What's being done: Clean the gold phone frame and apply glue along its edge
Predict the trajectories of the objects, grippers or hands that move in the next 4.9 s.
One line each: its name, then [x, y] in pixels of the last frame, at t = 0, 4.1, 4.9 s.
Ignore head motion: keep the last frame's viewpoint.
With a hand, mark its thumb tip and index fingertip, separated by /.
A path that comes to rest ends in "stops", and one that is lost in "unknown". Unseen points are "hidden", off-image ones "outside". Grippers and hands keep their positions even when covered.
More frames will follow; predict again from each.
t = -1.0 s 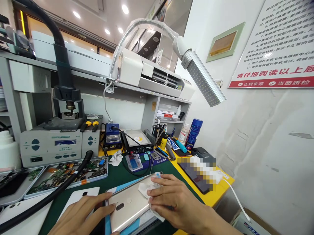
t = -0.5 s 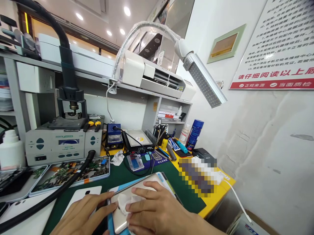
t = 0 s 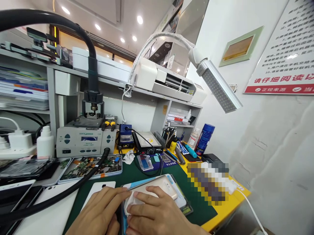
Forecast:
gold phone with white front: [155, 191] [149, 200] [151, 195]
white cleaning wipe: [132, 204] [159, 204] [128, 225]
left hand: [109, 212]/[131, 196] [110, 221]/[139, 213] [103, 232]/[137, 199]
right hand: [126, 228]/[128, 225] [158, 216]/[153, 210] [128, 217]/[125, 220]

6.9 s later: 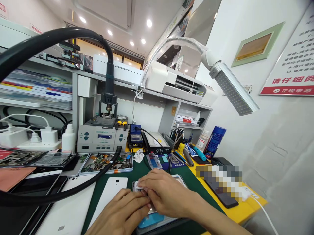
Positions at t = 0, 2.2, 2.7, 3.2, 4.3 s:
white cleaning wipe: [140, 187] [189, 193] [191, 198] [184, 193] [148, 210]
right hand: [147, 192]/[136, 190] [196, 208]/[185, 197] [199, 211]/[189, 203] [188, 207]/[181, 206] [144, 210]/[147, 189]

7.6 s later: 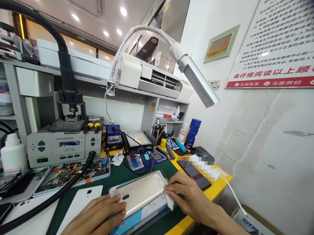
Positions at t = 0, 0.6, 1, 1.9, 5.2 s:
gold phone with white front: hidden hidden [140, 187] hidden [141, 194]
white cleaning wipe: [169, 198] [140, 219] [122, 234] [174, 160] hidden
right hand: [168, 191]/[163, 192] [137, 212]/[135, 211] [120, 221]/[123, 224] [172, 151]/[171, 160] [165, 208]/[155, 184]

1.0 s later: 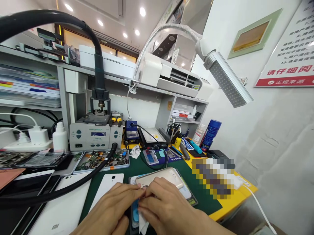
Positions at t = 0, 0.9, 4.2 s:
gold phone with white front: [159, 181] hidden [160, 188]
white cleaning wipe: [143, 219] [192, 160] hidden
right hand: [141, 208]/[143, 211] [190, 151]/[188, 159] [183, 205]/[172, 180]

